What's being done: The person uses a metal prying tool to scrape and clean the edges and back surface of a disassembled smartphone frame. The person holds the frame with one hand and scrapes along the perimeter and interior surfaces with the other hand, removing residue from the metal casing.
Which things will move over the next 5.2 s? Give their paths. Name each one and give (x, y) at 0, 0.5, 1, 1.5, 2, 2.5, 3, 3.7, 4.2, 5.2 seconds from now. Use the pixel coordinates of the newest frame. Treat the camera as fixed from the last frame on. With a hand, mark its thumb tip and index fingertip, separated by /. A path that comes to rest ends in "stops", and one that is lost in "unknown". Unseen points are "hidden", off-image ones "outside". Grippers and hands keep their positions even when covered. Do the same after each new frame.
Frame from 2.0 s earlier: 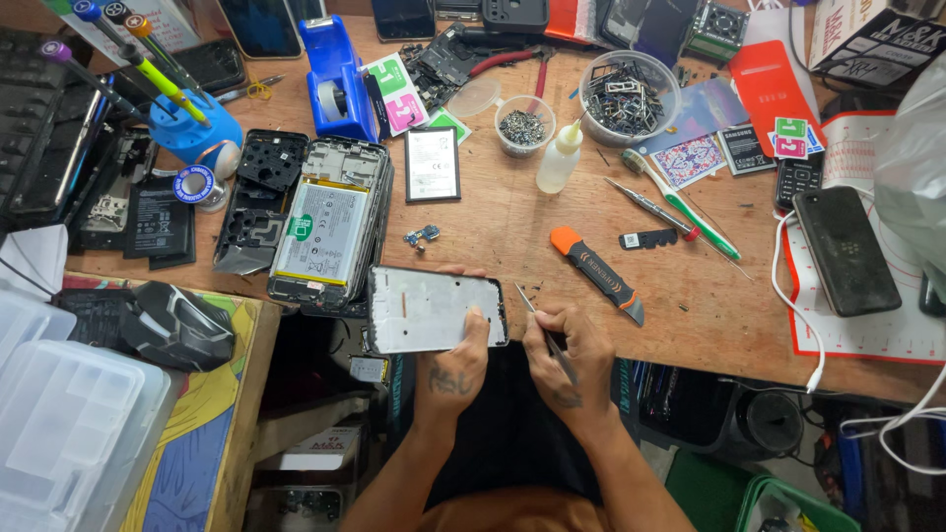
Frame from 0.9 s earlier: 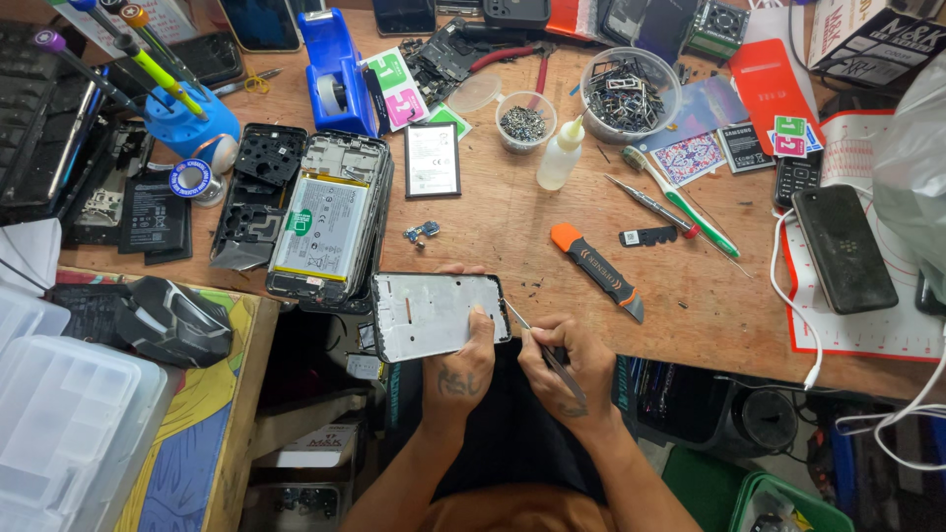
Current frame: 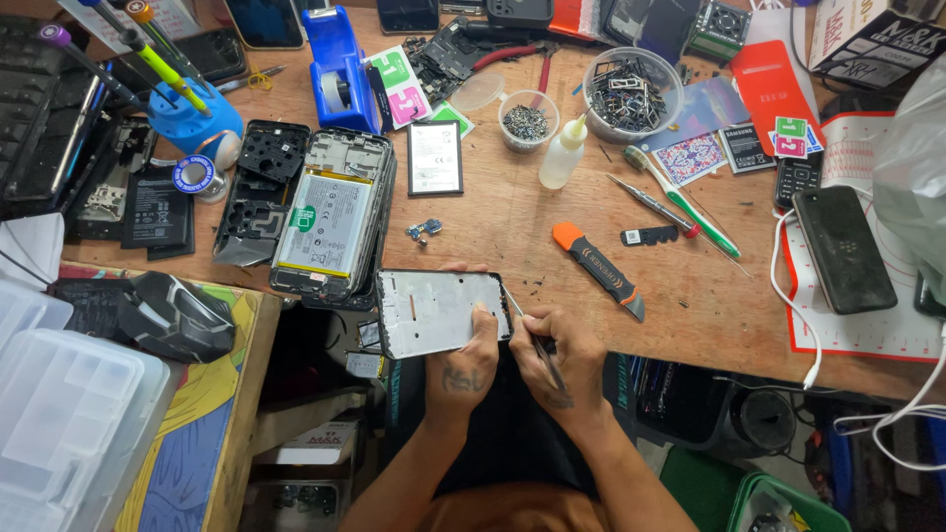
silver smartphone frame with black rim: (443, 312) (445, 314) (443, 310) (443, 308) (436, 307) (437, 321) (451, 349) (463, 347) (439, 315) (446, 306)
metal tweezers (prying tool): (535, 338) (537, 339) (539, 335) (538, 332) (566, 314) (566, 301) (567, 307) (563, 310) (575, 300) (550, 343)
left hand: (485, 317)/(479, 308) (488, 316)/(484, 299) (477, 316)/(476, 295) (476, 317)/(474, 298) (477, 306)/(469, 276) (482, 324)/(464, 277) (500, 342)/(489, 296) (509, 342)/(498, 301) (482, 317)/(470, 277) (485, 317)/(490, 299)
right hand: (521, 318)/(537, 326) (521, 318)/(537, 326) (522, 315)/(537, 319) (518, 308)/(534, 310) (548, 300)/(554, 297) (520, 307)/(529, 293) (533, 306)/(539, 304) (532, 298)/(541, 301) (545, 299)/(548, 286) (536, 328)/(545, 320)

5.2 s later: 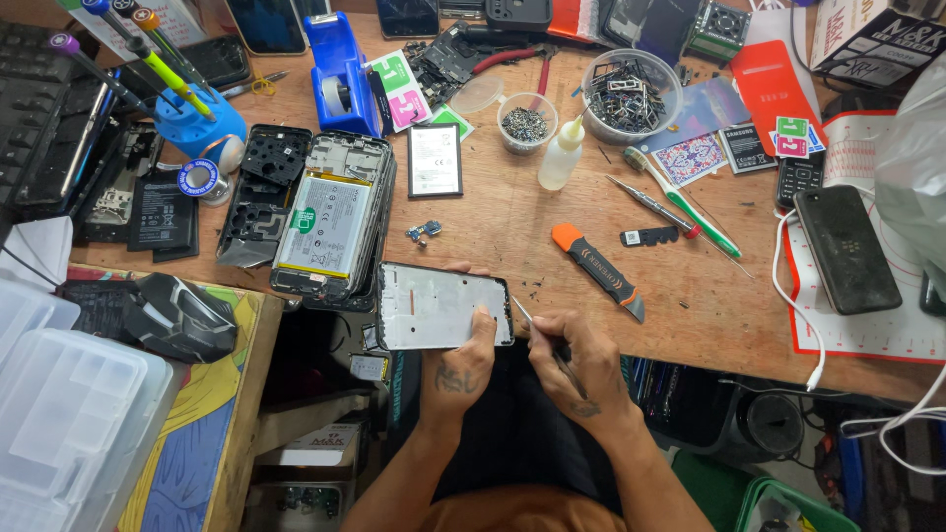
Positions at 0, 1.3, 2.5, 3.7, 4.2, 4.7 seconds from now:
silver smartphone frame with black rim: (445, 307) (445, 303) (439, 299) stops
metal tweezers (prying tool): (548, 344) (539, 333) (541, 343) (534, 348) (535, 330) (545, 333)
left hand: (484, 318)/(489, 300) (473, 321)/(476, 303) (471, 315)/(477, 294) (468, 313)/(470, 304) (462, 310)/(470, 291) (472, 301)/(464, 274)
right hand: (535, 330)/(544, 322) (531, 309)/(535, 308) (518, 338)/(520, 315) (520, 335)/(518, 321) (515, 319)/(518, 303) (527, 319)/(531, 308)

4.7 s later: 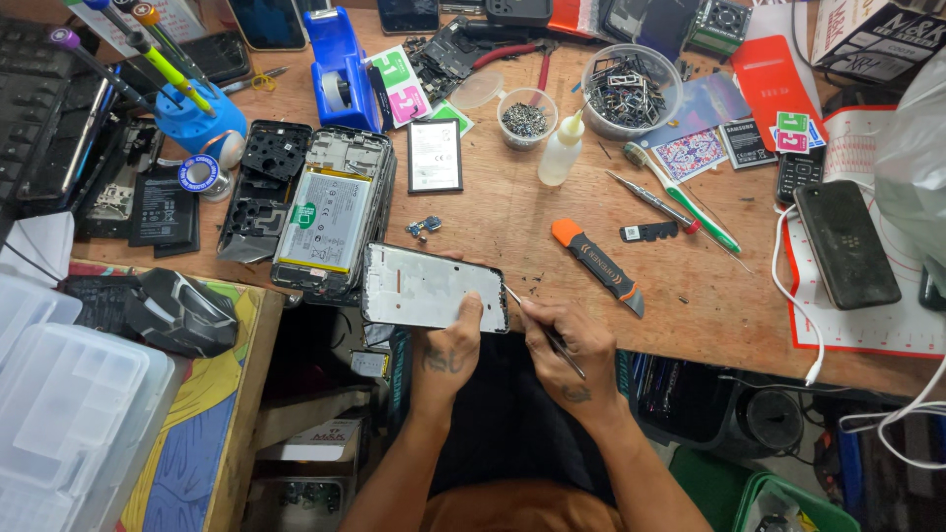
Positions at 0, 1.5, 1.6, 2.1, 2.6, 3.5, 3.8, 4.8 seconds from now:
silver smartphone frame with black rim: (435, 290) (446, 330) (445, 336) (459, 366) (479, 360) (437, 321) (445, 330) (497, 347)
metal tweezers (prying tool): (544, 330) (582, 306) (576, 303) (567, 311) (569, 319) (580, 309) (565, 314) (557, 318)
left hand: (471, 298)/(463, 271) (487, 322)/(473, 277) (490, 328)/(473, 280) (508, 347)/(497, 301) (514, 343)/(510, 301) (480, 327)/(467, 279) (488, 332)/(473, 284) (521, 355)/(512, 335)
right hand: (526, 315)/(529, 304) (557, 298)/(545, 286) (534, 311)/(542, 296) (536, 311)/(531, 309) (540, 304)/(554, 315) (547, 292)/(554, 304) (536, 307)/(536, 301) (533, 309)/(543, 309)

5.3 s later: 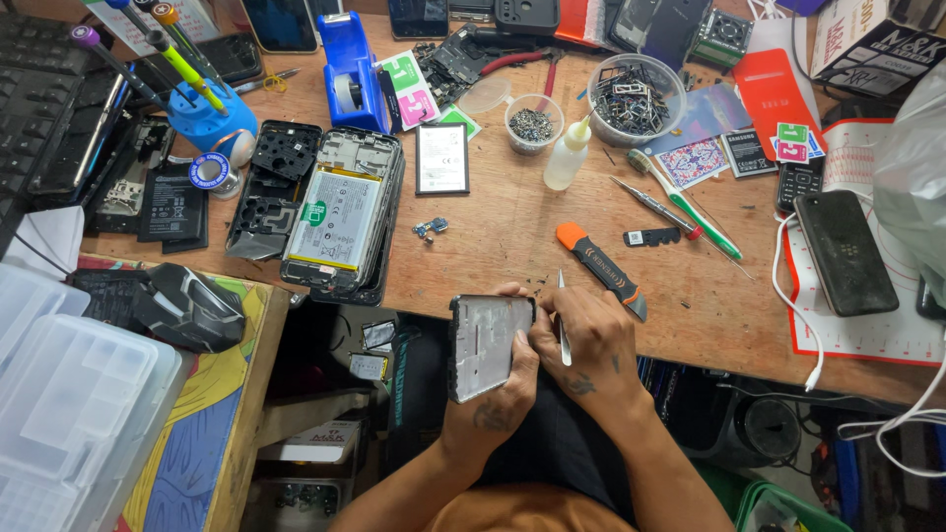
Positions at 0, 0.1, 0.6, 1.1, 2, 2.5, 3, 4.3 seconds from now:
silver smartphone frame with black rim: (491, 344) (488, 342) (473, 326) (459, 301) (485, 263) (469, 253) (501, 259) (588, 251)
metal tweezers (prying tool): (563, 318) (563, 318) (577, 313) (583, 310) (580, 315) (585, 309) (604, 319) (656, 306)
left hand: (517, 347)/(509, 331) (515, 343)/(510, 327) (517, 334)/(522, 296) (491, 316)/(501, 277) (524, 316)/(507, 297) (481, 292)/(474, 270) (527, 310)/(527, 276) (539, 303)/(518, 304)
right hand: (541, 313)/(549, 311) (542, 311)/(547, 313) (549, 308)/(559, 310) (562, 307)/(556, 292) (552, 304)/(548, 293) (602, 310)/(569, 286) (592, 318)/(585, 304) (617, 310)/(632, 298)

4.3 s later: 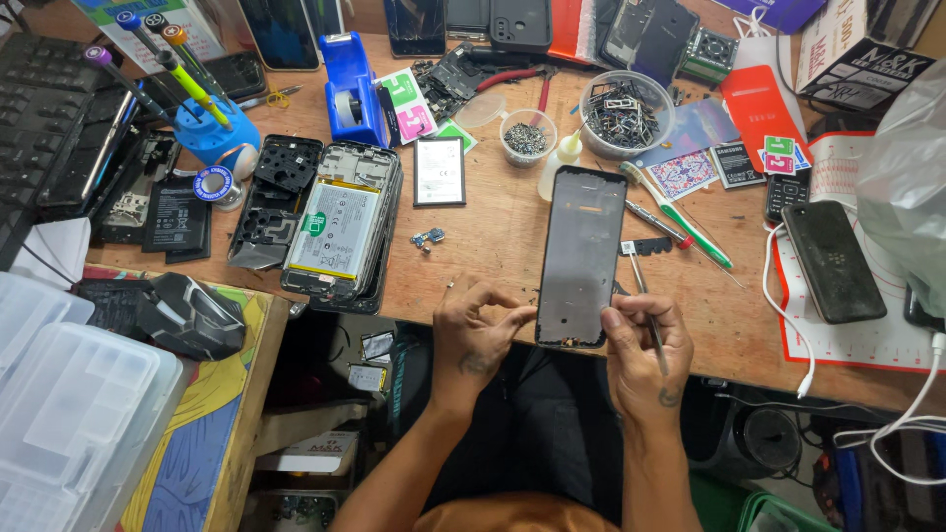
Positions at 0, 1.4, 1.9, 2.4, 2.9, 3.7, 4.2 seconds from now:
silver smartphone frame with black rim: (581, 257) (462, 263) (456, 268) (458, 265) (455, 271) (456, 277) (454, 288)
metal tweezers (prying tool): (647, 310) (560, 362) (559, 365) (548, 374) (550, 373) (554, 367) (558, 364)
left hand: (533, 309)/(513, 310) (482, 303)/(469, 280) (481, 303)/(468, 290) (482, 300)/(466, 287) (485, 310)/(467, 289) (486, 318)/(465, 290) (488, 304)/(480, 302)
right hand: (610, 315)/(625, 303) (546, 349)/(539, 335) (545, 349)/(537, 336) (532, 363)/(526, 336) (532, 358)/(531, 340) (538, 349)/(538, 336) (540, 346)/(542, 331)

